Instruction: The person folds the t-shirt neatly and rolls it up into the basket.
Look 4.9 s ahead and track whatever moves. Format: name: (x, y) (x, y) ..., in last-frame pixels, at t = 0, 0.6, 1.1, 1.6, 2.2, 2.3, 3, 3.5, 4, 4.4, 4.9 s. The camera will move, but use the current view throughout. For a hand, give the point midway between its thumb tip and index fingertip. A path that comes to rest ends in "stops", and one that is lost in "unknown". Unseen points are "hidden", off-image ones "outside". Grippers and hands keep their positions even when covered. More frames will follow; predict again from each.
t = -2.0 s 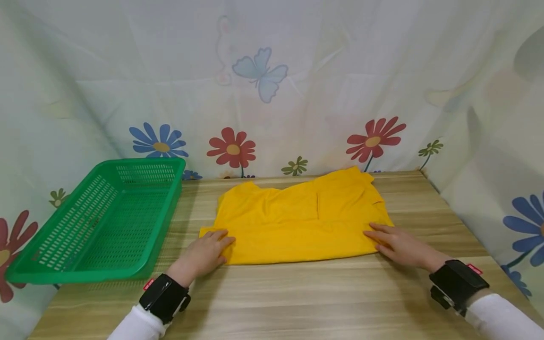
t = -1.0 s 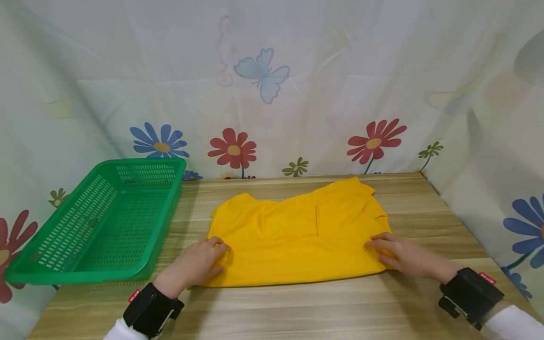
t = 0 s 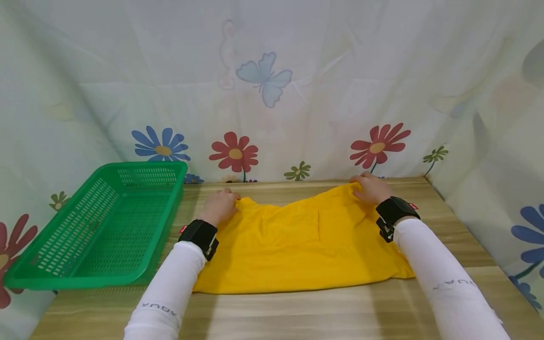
yellow t-shirt: (302, 246) (301, 245) (301, 245) (301, 242) (303, 258) stops
left hand: (244, 204) (246, 205) (245, 204) (235, 200) (236, 243) (238, 245) (234, 230) (248, 248) (248, 251) stops
right hand: (352, 187) (352, 194) (354, 196) (363, 194) (376, 240) (376, 241) (357, 212) (357, 219) stops

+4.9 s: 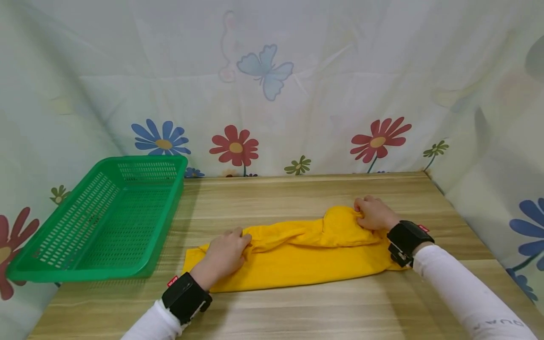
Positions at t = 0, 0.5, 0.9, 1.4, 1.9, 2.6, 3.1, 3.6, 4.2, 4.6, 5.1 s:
yellow t-shirt: (301, 250) (301, 250) (300, 247) (298, 233) (294, 221) (292, 225) (291, 221) (291, 236) stops
left hand: (253, 246) (245, 237) (230, 215) (221, 187) (217, 182) (214, 175) (204, 171) (208, 213) (209, 237) (213, 220) (220, 216)
right hand: (359, 215) (358, 214) (365, 201) (362, 168) (347, 152) (380, 169) (383, 165) (379, 213) (383, 249) (374, 226) (359, 207)

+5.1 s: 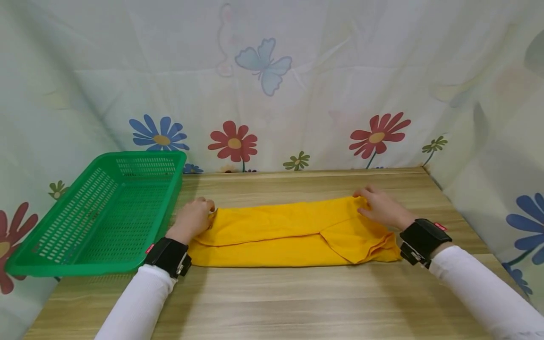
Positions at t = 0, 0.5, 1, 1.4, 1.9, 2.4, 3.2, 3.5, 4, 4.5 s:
yellow t-shirt: (291, 233) (291, 233) (292, 233) (293, 228) (295, 228) (295, 227) (297, 224) (297, 222) stops
left hand: (218, 212) (222, 216) (214, 213) (210, 205) (208, 196) (217, 202) (240, 216) (239, 215) (239, 215) (238, 222)
right hand: (357, 204) (357, 209) (366, 208) (372, 207) (373, 206) (369, 203) (354, 211) (353, 207) (358, 197) (354, 198)

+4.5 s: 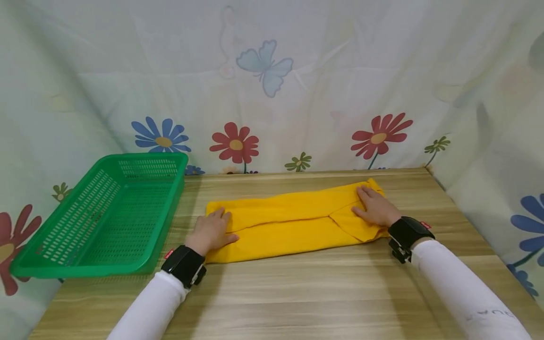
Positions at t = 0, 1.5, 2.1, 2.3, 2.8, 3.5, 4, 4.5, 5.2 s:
yellow t-shirt: (297, 221) (294, 220) (291, 223) (288, 223) (285, 222) (283, 228) (286, 230) (286, 228) (284, 233)
left hand: (240, 223) (286, 246) (292, 246) (290, 249) (285, 242) (284, 266) (301, 258) (304, 255) (278, 262)
right hand: (356, 199) (329, 202) (312, 204) (304, 204) (317, 199) (329, 201) (318, 194) (308, 191) (319, 194)

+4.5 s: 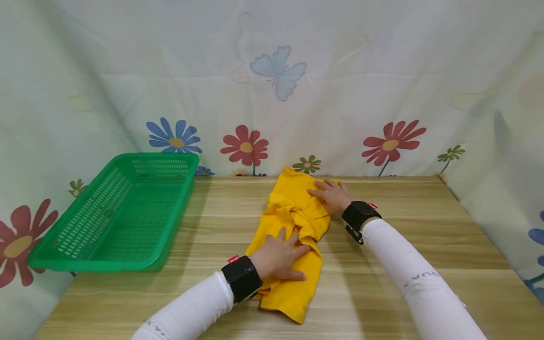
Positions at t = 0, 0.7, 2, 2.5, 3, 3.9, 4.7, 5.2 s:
yellow t-shirt: (294, 231) (291, 236) (301, 225) (301, 222) (300, 224) (299, 226) (299, 228) (300, 219)
left hand: (312, 259) (285, 266) (306, 258) (306, 255) (298, 258) (280, 280) (272, 271) (277, 239)
right hand: (316, 195) (328, 199) (323, 191) (323, 198) (323, 265) (332, 284) (338, 272) (330, 243)

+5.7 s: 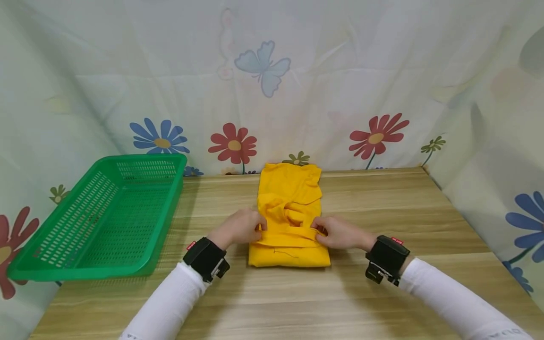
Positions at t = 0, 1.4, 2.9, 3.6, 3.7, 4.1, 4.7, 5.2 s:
left hand: (266, 232) (280, 256) (271, 268) (273, 269) (273, 273) (269, 261) (268, 255) (271, 254)
right hand: (317, 234) (312, 252) (317, 264) (314, 265) (314, 270) (316, 259) (315, 257) (313, 251)

